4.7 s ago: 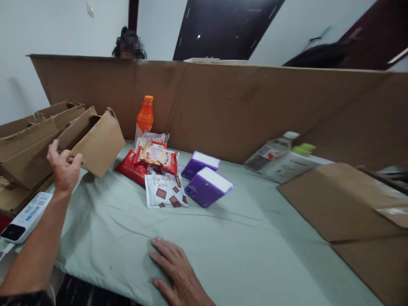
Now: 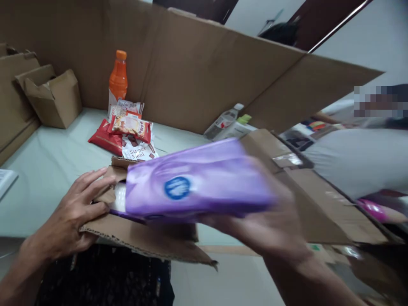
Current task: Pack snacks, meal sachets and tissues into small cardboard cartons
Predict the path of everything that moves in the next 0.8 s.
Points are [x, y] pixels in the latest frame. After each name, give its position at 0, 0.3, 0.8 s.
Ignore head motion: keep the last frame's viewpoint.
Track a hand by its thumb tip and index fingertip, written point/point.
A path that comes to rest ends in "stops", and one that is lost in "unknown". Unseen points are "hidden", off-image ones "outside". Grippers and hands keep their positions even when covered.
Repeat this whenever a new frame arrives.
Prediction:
purple tissue pack: [198, 183] [182, 205] [164, 209]
right hand: [188, 205]/[196, 161] [180, 215]/[180, 192] [183, 210]/[173, 203]

